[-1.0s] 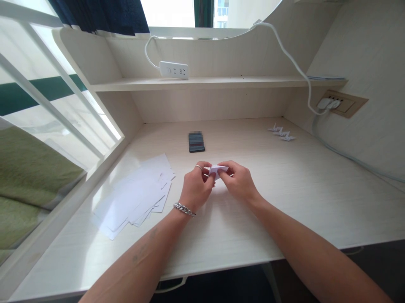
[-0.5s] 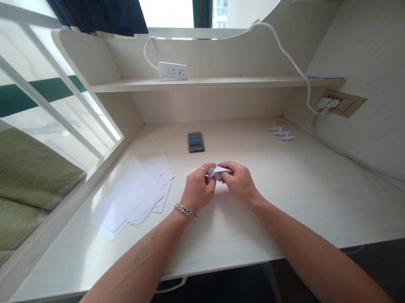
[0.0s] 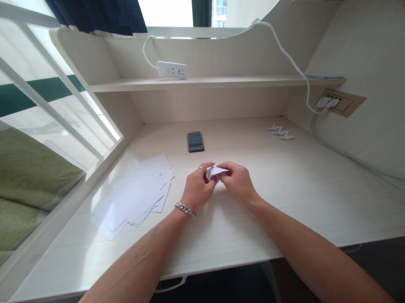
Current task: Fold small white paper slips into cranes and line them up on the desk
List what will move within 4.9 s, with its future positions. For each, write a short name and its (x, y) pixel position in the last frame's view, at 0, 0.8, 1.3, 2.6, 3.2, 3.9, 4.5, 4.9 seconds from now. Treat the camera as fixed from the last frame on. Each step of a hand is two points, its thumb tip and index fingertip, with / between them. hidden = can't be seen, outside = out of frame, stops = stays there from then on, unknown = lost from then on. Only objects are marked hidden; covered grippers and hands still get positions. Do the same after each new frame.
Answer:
left hand: (217, 177)/(215, 167) (214, 172)/(212, 169) (216, 174)/(216, 168) (217, 184)/(218, 187) (216, 173)/(213, 164) (211, 165)/(215, 165) (214, 169)/(215, 169) (217, 170)/(217, 169)
right hand: (220, 173)/(215, 170) (216, 172)/(213, 170) (215, 170)/(215, 171) (216, 172)/(216, 171) (216, 173)/(212, 168) (220, 164)/(217, 167) (217, 169)/(216, 172) (218, 169)/(217, 171)

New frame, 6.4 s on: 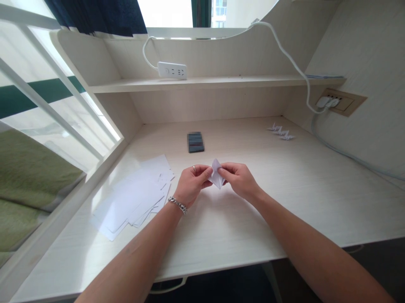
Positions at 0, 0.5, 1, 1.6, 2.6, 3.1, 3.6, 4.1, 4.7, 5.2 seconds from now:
folded white paper slip: (216, 173) (215, 173) (213, 174) (218, 185) (213, 175) (215, 173) (218, 173) (215, 177) (215, 170) (218, 177)
left hand: (215, 169)/(214, 171) (215, 168)/(211, 173) (216, 168)/(212, 173) (223, 182)/(218, 187) (218, 173)/(213, 172) (220, 175)/(214, 167) (219, 174)/(215, 165) (213, 172)/(214, 171) (221, 181)/(213, 170) (217, 176)/(216, 177)
right hand: (218, 169)/(212, 172) (216, 169)/(211, 171) (215, 170)/(213, 174) (221, 172)/(220, 168) (214, 176)/(213, 168) (215, 171)/(214, 170) (217, 169)/(216, 168) (219, 172)/(215, 170) (217, 172)/(220, 164) (216, 172)/(219, 175)

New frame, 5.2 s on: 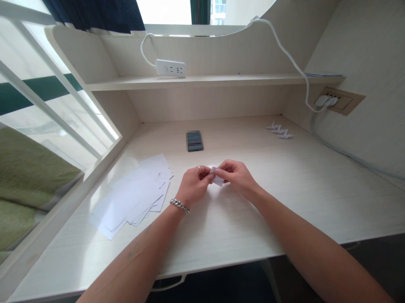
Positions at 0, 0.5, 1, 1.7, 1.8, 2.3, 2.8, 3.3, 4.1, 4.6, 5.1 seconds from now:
folded white paper slip: (216, 176) (217, 168) (213, 167) (212, 167) (212, 167) (211, 167) (212, 165) (212, 174) (209, 172) stops
left hand: (215, 175)/(215, 176) (210, 167)/(208, 162) (210, 166)/(208, 166) (213, 166)/(210, 163) (213, 166)/(210, 163) (208, 165)/(208, 163) (210, 167)/(205, 165) (213, 172)/(211, 171) (211, 172)/(210, 170) (216, 171)/(216, 167) (209, 175)/(212, 171)
right hand: (214, 170)/(218, 174) (219, 163)/(221, 167) (217, 169)/(216, 166) (216, 169)/(213, 166) (215, 170)/(213, 167) (216, 171)/(213, 168) (219, 163)/(216, 159) (215, 169)/(212, 169) (215, 171)/(212, 169) (216, 170)/(215, 172) (213, 174)/(210, 170)

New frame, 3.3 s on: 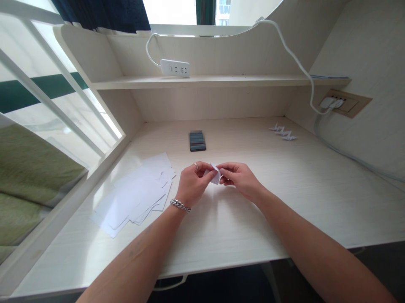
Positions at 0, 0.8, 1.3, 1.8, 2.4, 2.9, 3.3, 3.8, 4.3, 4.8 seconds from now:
left hand: (216, 172)/(214, 171) (215, 172)/(213, 170) (219, 171)/(219, 168) (212, 176)/(215, 171) (212, 170)/(211, 163) (215, 170)/(215, 163) (217, 171)/(217, 164) (218, 172)/(218, 167) (220, 174)/(216, 164) (221, 173)/(218, 162)

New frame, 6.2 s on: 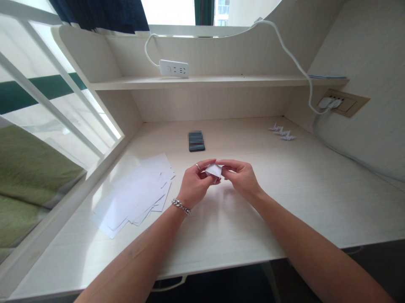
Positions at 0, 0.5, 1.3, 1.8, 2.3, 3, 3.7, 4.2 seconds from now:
left hand: (219, 175)/(216, 161) (219, 168)/(216, 169) (223, 178)/(219, 177) (219, 173)/(215, 172) (212, 165)/(214, 164) (217, 169)/(214, 170) (218, 168)/(212, 170) (217, 169)/(216, 167)

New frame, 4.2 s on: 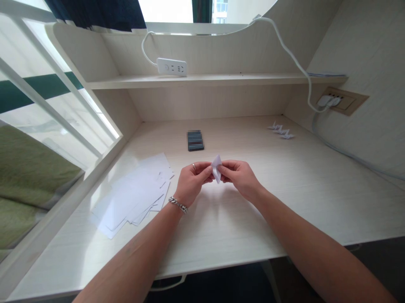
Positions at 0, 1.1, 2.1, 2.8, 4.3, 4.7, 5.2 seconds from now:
right hand: (217, 166)/(213, 166) (216, 167)/(212, 164) (218, 166)/(217, 163) (217, 166)/(215, 165) (217, 171)/(214, 168) (217, 170)/(216, 167) (218, 169)/(221, 160)

